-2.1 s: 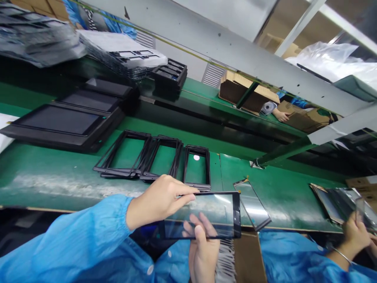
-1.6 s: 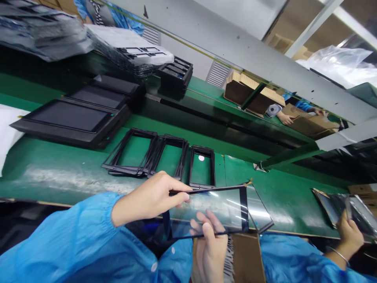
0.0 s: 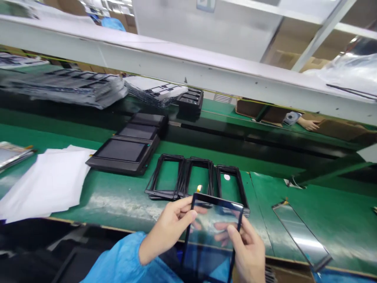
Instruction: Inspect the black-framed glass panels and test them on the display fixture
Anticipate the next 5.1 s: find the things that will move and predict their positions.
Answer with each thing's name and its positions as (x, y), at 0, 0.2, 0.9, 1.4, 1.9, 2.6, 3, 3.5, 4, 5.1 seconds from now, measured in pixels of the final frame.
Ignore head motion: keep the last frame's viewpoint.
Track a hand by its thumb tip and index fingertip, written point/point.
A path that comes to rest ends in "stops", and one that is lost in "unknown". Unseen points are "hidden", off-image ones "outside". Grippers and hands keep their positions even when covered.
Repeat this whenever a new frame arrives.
black-framed glass panel: (211, 240) (220, 217) (121, 152) stops
black-framed glass panel: (302, 235) (302, 235) (302, 235) (305, 254) (309, 272) (249, 243) (250, 245) (246, 239) (254, 235) (270, 244)
black plastic bezel frame: (198, 178) (198, 178) (198, 178) (198, 178) (201, 181) (224, 226) (223, 227) (229, 234) (225, 239) (225, 254)
left hand: (199, 210)/(202, 198) (184, 206)/(183, 181) (101, 139)/(101, 138) (180, 156)/(178, 155) (197, 159)/(194, 151) (216, 207)/(221, 194) (218, 206)/(221, 193) (220, 211)/(222, 197) (218, 209)/(217, 193) (219, 223)/(221, 207)
right hand: (230, 222)/(229, 214) (227, 216)/(227, 207) (211, 218)/(206, 207) unknown

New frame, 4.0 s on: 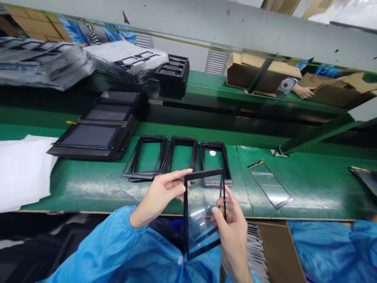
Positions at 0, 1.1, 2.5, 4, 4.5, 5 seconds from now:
black-framed glass panel: (205, 214) (210, 225) (211, 215) (205, 228) (211, 227) (207, 211)
black plastic bezel frame: (203, 211) (203, 225) (201, 215) (199, 227) (203, 226) (204, 211)
left hand: (188, 187)/(191, 170) (189, 200)/(193, 184) (185, 189)/(178, 181) (199, 194)/(203, 190) (198, 201)/(202, 182) (187, 187)/(184, 175)
right hand: (215, 205)/(225, 187) (230, 193)/(223, 188) (243, 200)/(234, 210) (234, 198)/(221, 206) (224, 200)/(213, 212) (255, 205)/(241, 192)

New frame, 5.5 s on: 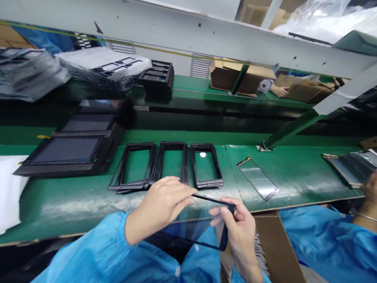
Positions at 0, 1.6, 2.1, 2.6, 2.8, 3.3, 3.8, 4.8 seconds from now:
black-framed glass panel: (194, 220) (90, 125) (88, 123) stops
black-framed glass panel: (257, 179) (257, 179) (250, 190) (260, 210) (233, 215) (200, 215) (198, 220) (195, 216)
black plastic bezel frame: (194, 220) (90, 125) (88, 123) stops
black plastic bezel frame: (172, 163) (172, 163) (172, 163) (171, 172) (181, 197) (193, 208) (192, 211) (197, 213)
left hand: (192, 199)/(198, 193) (92, 130)/(90, 124) (163, 144)/(161, 141) (158, 146)/(161, 139) (164, 174)/(168, 159) (175, 192)/(179, 177) (174, 192)/(176, 178) (178, 191)/(180, 174)

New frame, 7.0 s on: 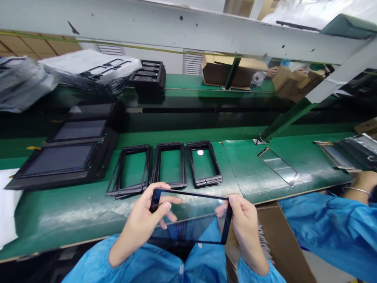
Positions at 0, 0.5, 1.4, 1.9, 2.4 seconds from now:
black-framed glass panel: (190, 217) (186, 221) (189, 232) (192, 223) (190, 215)
black plastic bezel frame: (190, 217) (186, 221) (189, 232) (192, 223) (190, 215)
left hand: (173, 197)/(166, 188) (190, 207)/(200, 197) (179, 203)/(186, 195) (183, 208)/(187, 190) (170, 197)/(169, 173)
right hand: (230, 193)/(221, 204) (215, 202)/(212, 198) (215, 193)/(207, 208) (222, 186)/(210, 189) (218, 197)/(216, 193)

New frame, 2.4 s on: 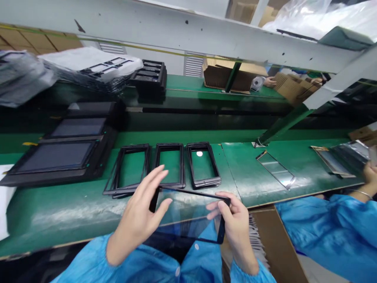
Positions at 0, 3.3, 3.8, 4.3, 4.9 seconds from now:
black-framed glass panel: (188, 215) (93, 115) (93, 115) hidden hidden
black plastic bezel frame: (188, 215) (93, 115) (93, 115) hidden hidden
black foam tray: hidden hidden hidden outside (18, 154)
right hand: (217, 198)/(215, 195) (163, 217)/(169, 206) (161, 218)/(162, 214) (161, 216)/(155, 218) (230, 189)/(226, 183)

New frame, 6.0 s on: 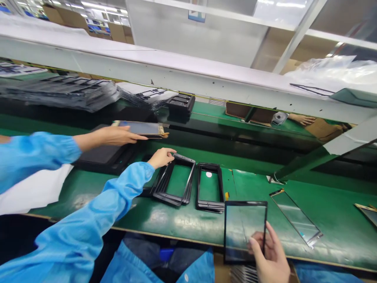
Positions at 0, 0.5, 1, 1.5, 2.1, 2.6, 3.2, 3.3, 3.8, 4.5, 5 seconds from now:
black-framed glass panel: (245, 233) (210, 226) (210, 235) (212, 236) (209, 228) (205, 225) (203, 236) (204, 236) (203, 226) (203, 218) (200, 220)
black plastic bezel frame: (176, 178) (200, 220) (204, 221) (205, 226) (207, 229) (205, 230) (202, 245) (201, 246) (198, 241) (195, 230) (194, 232)
left hand: (178, 156)/(177, 154) (187, 197)/(191, 183) (191, 201)/(194, 188) (192, 205)/(197, 192) (193, 204)/(195, 189) (191, 203)/(193, 188) (192, 213)/(195, 200) (191, 215)/(194, 201) (190, 215)/(197, 202) (186, 204)/(182, 193) (180, 205)/(177, 188)
right hand: (251, 237)/(265, 222) (218, 227)/(227, 209) (216, 230)/(224, 211) (218, 231)/(226, 211) (217, 232)/(227, 213) (214, 231)/(225, 213) (229, 219)/(228, 205) (228, 214)/(224, 206) (215, 209)/(212, 208) (235, 216)/(227, 220) (231, 219)/(227, 215)

